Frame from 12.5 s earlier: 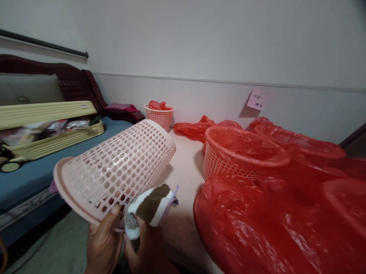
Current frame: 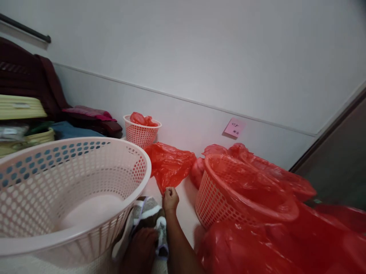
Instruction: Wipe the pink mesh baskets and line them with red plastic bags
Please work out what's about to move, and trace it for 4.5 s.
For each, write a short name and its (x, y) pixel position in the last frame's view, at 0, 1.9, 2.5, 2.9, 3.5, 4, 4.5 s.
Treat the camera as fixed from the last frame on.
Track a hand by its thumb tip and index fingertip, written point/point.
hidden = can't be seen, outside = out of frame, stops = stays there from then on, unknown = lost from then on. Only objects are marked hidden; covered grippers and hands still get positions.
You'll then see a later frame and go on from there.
brown and white striped cloth: (147, 221) (131, 254) (126, 260) (123, 260) (125, 263) (126, 265) (126, 266)
red plastic bag: (170, 164) (171, 189) (169, 194) (170, 194) (171, 192) (173, 189) (175, 188)
left hand: (151, 244)/(158, 236) outside/(140, 257) outside/(139, 254) outside/(140, 257) outside/(142, 270) outside/(143, 272) outside
right hand: (167, 189)/(165, 191) (166, 236)/(162, 237) (159, 249)/(156, 255) (155, 252)/(154, 259) (161, 243)/(159, 247) (169, 230)/(168, 236) (177, 227)/(176, 229)

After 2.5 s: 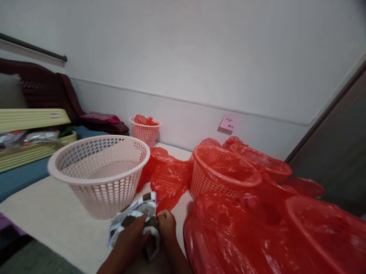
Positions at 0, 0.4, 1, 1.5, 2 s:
left hand: (146, 231)/(146, 216) (145, 233)/(147, 218) (146, 233)/(148, 224) (146, 233)/(149, 225) (146, 234)/(149, 227)
right hand: (160, 215)/(158, 218) (158, 217)/(156, 220) (162, 211)/(160, 212) (167, 202)/(166, 205) (171, 197)/(171, 199)

